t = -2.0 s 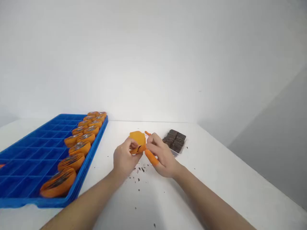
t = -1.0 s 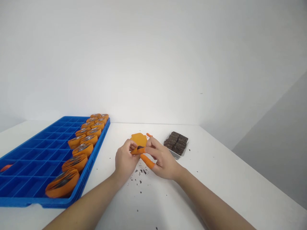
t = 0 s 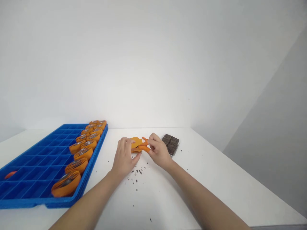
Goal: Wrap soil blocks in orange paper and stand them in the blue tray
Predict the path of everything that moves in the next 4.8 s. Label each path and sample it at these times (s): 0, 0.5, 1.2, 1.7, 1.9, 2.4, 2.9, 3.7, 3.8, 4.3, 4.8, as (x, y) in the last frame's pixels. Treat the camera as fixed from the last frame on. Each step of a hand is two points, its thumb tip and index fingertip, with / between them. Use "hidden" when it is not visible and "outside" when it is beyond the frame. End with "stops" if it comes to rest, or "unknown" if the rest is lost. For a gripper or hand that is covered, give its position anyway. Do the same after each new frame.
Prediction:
orange paper packet with a dark block inside: (136, 147) (130, 148) (71, 137) (76, 142) (76, 141) (79, 143) (79, 143) (75, 139) (76, 140) (69, 149) (72, 148)
left hand: (138, 151)/(136, 142) (128, 151)/(129, 153) (65, 136)/(65, 138) (72, 140)/(74, 143) (71, 137)/(74, 139) (75, 141)/(77, 144) (75, 141)/(78, 141) (70, 137)/(73, 137) (70, 137)/(73, 137) (70, 143)/(64, 149) (73, 143)/(70, 150)
right hand: (140, 146)/(144, 149) (140, 145)/(142, 147) (141, 145)/(140, 150) (138, 147)/(138, 154) (138, 148)/(137, 154) (138, 148)/(137, 155) (138, 148)/(138, 154) (137, 148)/(134, 151) stops

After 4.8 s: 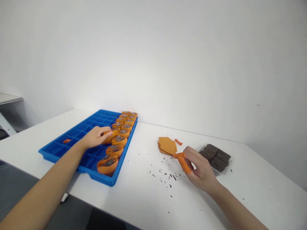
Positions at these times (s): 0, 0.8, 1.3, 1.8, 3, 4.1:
orange paper packet with a dark block inside: (110, 136) (108, 139) (109, 140) (108, 142) (109, 145) (109, 145)
orange paper wrapper: (167, 144) (167, 144) (167, 144) (167, 144) (167, 144) (168, 151)
left hand: (112, 132)/(108, 138) (112, 136)/(103, 141) (107, 140)/(101, 141) (114, 137)/(103, 140) (158, 174)/(154, 176) (163, 156)/(164, 161)
right hand: (181, 158)/(175, 159) (179, 157)/(180, 165) (179, 157)/(181, 166) (180, 156)/(189, 167) (184, 157)/(181, 156) (188, 159)/(180, 154)

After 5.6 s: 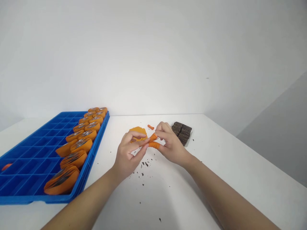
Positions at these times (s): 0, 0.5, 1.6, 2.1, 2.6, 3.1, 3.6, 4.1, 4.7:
orange paper wrapper: (144, 142) (150, 146) (143, 143) (141, 143) (140, 143) (141, 145) stops
thin dark soil block: hidden hidden hidden hidden (174, 133) (169, 127) (157, 134) (156, 134) (153, 138)
left hand: (146, 144)/(153, 139) (148, 144)/(151, 148) (145, 143)/(150, 143) (145, 145)/(145, 146) (141, 143)/(135, 149) (144, 145)/(137, 151) (145, 143)/(140, 150) stops
right hand: (147, 142)/(147, 143) (144, 148)/(155, 146) (166, 126)/(171, 118) (173, 138)/(171, 134) (174, 137)/(172, 134) (170, 126)/(173, 127) (160, 133)/(164, 136) (161, 132)/(165, 135) (157, 137)/(162, 140)

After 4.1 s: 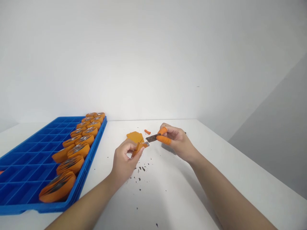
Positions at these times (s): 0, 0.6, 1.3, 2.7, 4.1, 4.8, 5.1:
orange paper wrapper: (140, 148) (140, 150) (138, 150) (140, 151) (142, 161) stops
thin dark soil block: (152, 138) (149, 142) (143, 145) (143, 145) (147, 154) stops
left hand: (141, 147)/(137, 154) (142, 148)/(138, 155) (148, 153)/(143, 148) (148, 153)/(144, 153) (134, 144)/(131, 144) stops
right hand: (156, 136)/(160, 139) (153, 141)/(157, 143) (147, 144)/(151, 145) (146, 140)/(146, 142) (144, 147)/(157, 155) (149, 145)/(153, 157) (149, 145)/(152, 157)

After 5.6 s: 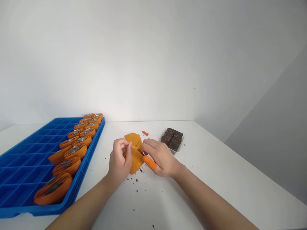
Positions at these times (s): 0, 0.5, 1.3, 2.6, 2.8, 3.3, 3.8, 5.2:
orange paper wrapper: (136, 160) (133, 154) (133, 153) (134, 156) (134, 156) (132, 152) (135, 147) (135, 143)
left hand: (130, 144)/(128, 145) (128, 141)/(125, 144) (125, 138)/(128, 144) (129, 141)/(129, 147) (129, 141)/(130, 147) (124, 140)/(125, 144) (127, 152)/(135, 139) (138, 146)/(133, 134)
right hand: (142, 156)/(143, 158) (131, 162)/(136, 151) (135, 153)/(139, 146) (135, 155)/(136, 151) (134, 155)/(136, 151) (135, 154)/(140, 154) (139, 146)/(147, 149) (140, 143)/(145, 146)

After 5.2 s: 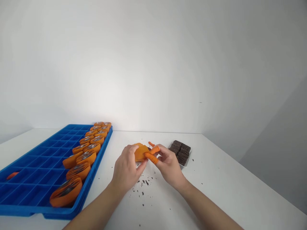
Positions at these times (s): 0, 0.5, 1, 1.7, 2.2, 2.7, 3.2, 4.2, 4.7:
orange paper wrapper: (141, 154) (142, 154) (142, 155) (142, 157) (143, 159) (143, 160) (142, 156) (105, 155) (64, 153)
left hand: (144, 157)/(139, 145) (143, 160)/(141, 144) (143, 161)/(138, 143) (143, 162)/(140, 147) (145, 163)/(141, 149) (143, 165)/(142, 150) (144, 156)/(148, 154) (100, 151)/(103, 158) (61, 149)/(60, 148)
right hand: (146, 154)/(151, 157) (144, 157)/(148, 160) (146, 157)/(147, 161) (150, 156)/(148, 163) (151, 156)/(149, 164) (147, 159)/(148, 163) (149, 153)/(151, 155) (158, 147)/(156, 141) (151, 150)/(149, 143)

